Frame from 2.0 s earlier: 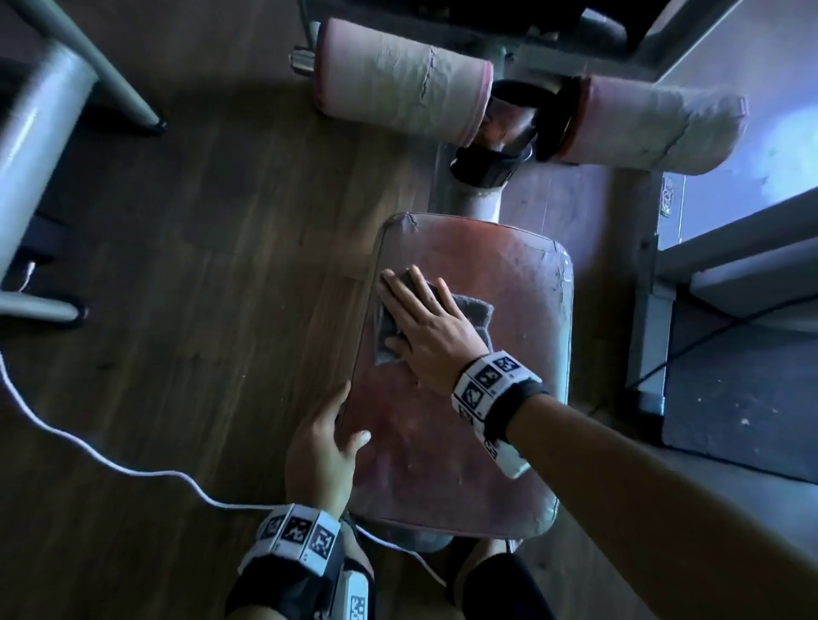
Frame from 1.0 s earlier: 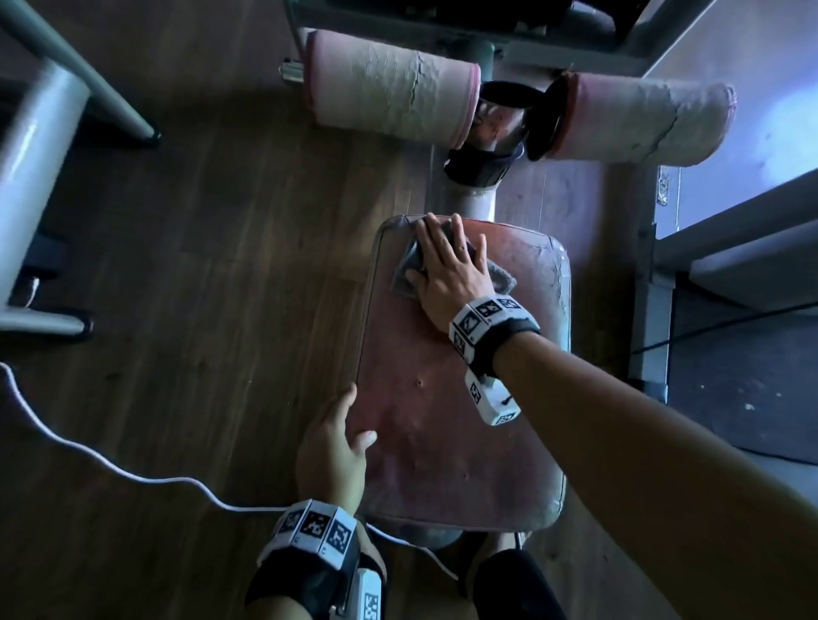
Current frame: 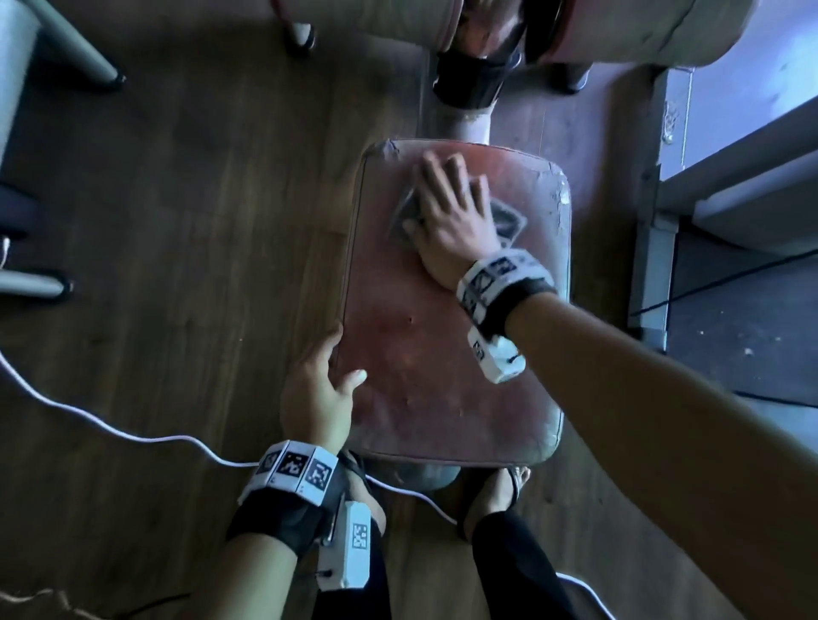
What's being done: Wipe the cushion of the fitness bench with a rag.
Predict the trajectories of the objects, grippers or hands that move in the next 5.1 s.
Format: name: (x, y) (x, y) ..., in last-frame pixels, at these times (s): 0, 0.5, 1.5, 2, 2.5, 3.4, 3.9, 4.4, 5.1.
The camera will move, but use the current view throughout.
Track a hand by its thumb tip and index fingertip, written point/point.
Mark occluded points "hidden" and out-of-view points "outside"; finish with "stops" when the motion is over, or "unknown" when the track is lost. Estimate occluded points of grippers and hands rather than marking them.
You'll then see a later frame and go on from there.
grey cleaning rag: (458, 217) (509, 425) (429, 355) (451, 363) (436, 339) (379, 175) (375, 183) (374, 201) (361, 305)
left hand: (364, 373)/(342, 328) (359, 375)/(337, 325) (341, 378)/(325, 341) (406, 361)/(377, 321) (455, 372)/(474, 319) (397, 182)/(370, 153) (386, 193)/(368, 152) (385, 219)/(372, 187) (379, 328)/(363, 298)
right hand: (411, 227)/(420, 174) (472, 451)/(464, 390) (389, 380)/(374, 322) (484, 278)/(486, 223) (517, 232)/(578, 220) (497, 233)/(576, 223) (500, 239)/(577, 222) (501, 238)/(578, 222) (487, 357)/(558, 310)

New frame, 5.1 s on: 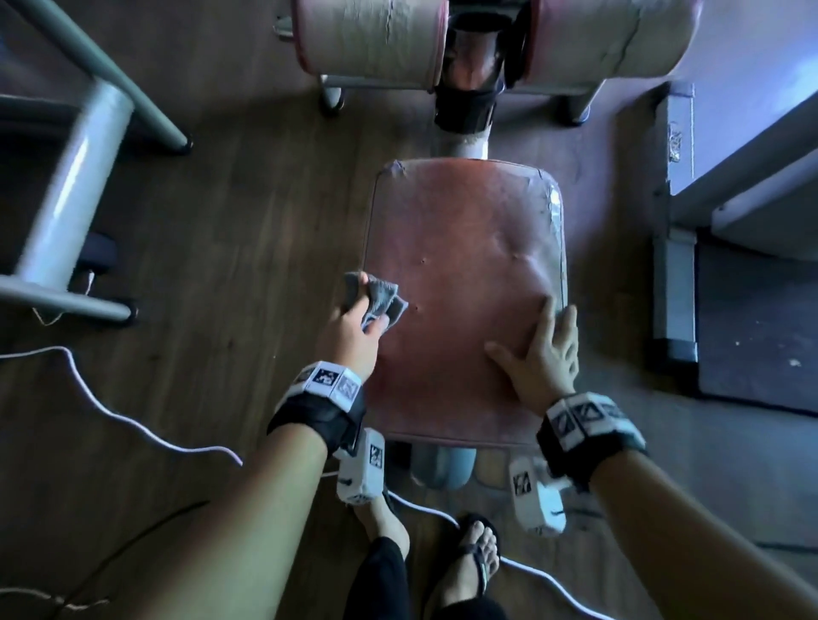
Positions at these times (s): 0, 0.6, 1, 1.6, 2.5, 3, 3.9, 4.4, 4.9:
grey cleaning rag: (373, 299) (371, 316) (371, 306) (366, 344) (371, 405) (386, 416) (425, 418) (423, 395) (469, 400)
left hand: (388, 316)/(376, 295) (382, 337)/(364, 300) (380, 323)/(359, 282) (362, 352)/(355, 324) (385, 418)/(334, 405) (398, 424)/(344, 420) (445, 423)/(394, 411) (452, 410)/(416, 378) (475, 429)/(494, 381)
right hand: (488, 342)/(555, 297) (471, 362)/(543, 314) (470, 361)/(542, 313) (468, 362)/(541, 314) (540, 400)/(559, 350) (544, 413)/(557, 356) (546, 414)/(563, 357) (550, 408)/(560, 348) (561, 439)/(571, 398)

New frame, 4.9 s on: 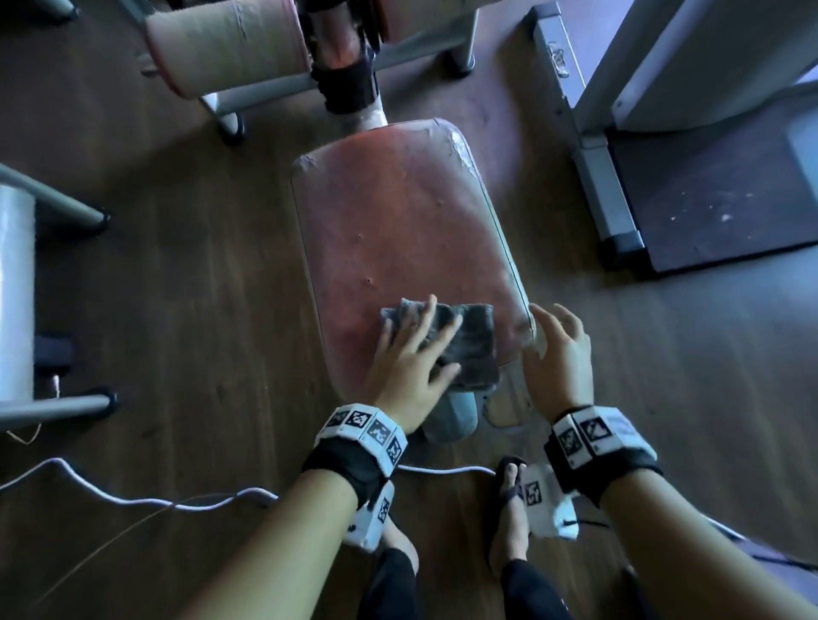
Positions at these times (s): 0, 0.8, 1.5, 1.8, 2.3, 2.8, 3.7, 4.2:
grey cleaning rag: (442, 343) (468, 338) (476, 340) (449, 360) (451, 364) (453, 361) (470, 348) (492, 312)
left hand: (455, 364)/(457, 317) (346, 387)/(332, 340) stops
right hand: (534, 346)/(531, 308) (440, 323)/(491, 291) (479, 328)/(546, 338) (450, 356)/(515, 354) (448, 359)/(516, 352) (458, 358)/(523, 352) (461, 345)/(530, 335) (473, 297)/(510, 254)

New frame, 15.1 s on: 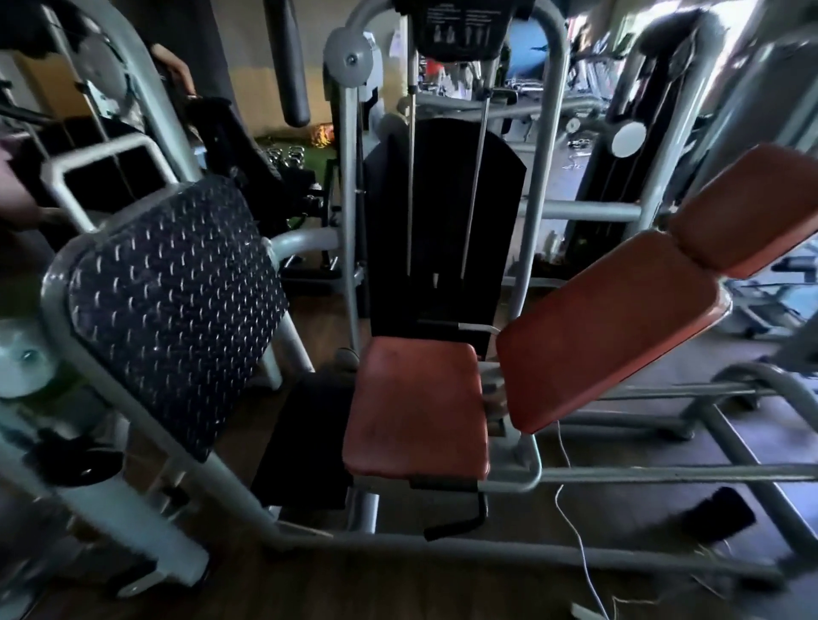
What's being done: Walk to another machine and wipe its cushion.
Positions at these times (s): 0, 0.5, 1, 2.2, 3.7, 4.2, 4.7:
grey cleaning rag: hidden hidden hidden (442, 418) (457, 460) (455, 464) (460, 444)

